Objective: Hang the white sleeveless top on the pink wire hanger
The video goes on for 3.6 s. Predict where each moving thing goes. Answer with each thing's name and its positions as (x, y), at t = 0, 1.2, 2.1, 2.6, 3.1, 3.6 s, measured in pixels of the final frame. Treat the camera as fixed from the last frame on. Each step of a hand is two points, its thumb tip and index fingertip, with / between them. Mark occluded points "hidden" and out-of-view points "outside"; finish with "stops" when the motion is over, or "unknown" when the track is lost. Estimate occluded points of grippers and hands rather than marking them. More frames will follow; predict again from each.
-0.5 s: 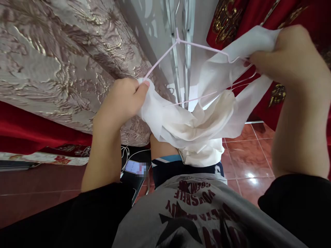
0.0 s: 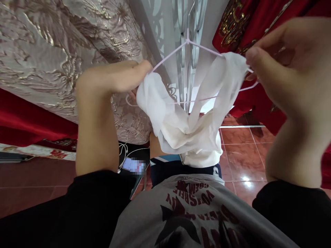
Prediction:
white sleeveless top: (190, 124) (192, 125) (197, 129) (199, 124) (201, 127) (205, 126)
right hand: (249, 55)/(248, 67) (186, 105)/(189, 107) (185, 107)/(188, 108) (226, 98)/(236, 92) (232, 90)/(224, 97) (261, 63)/(255, 69)

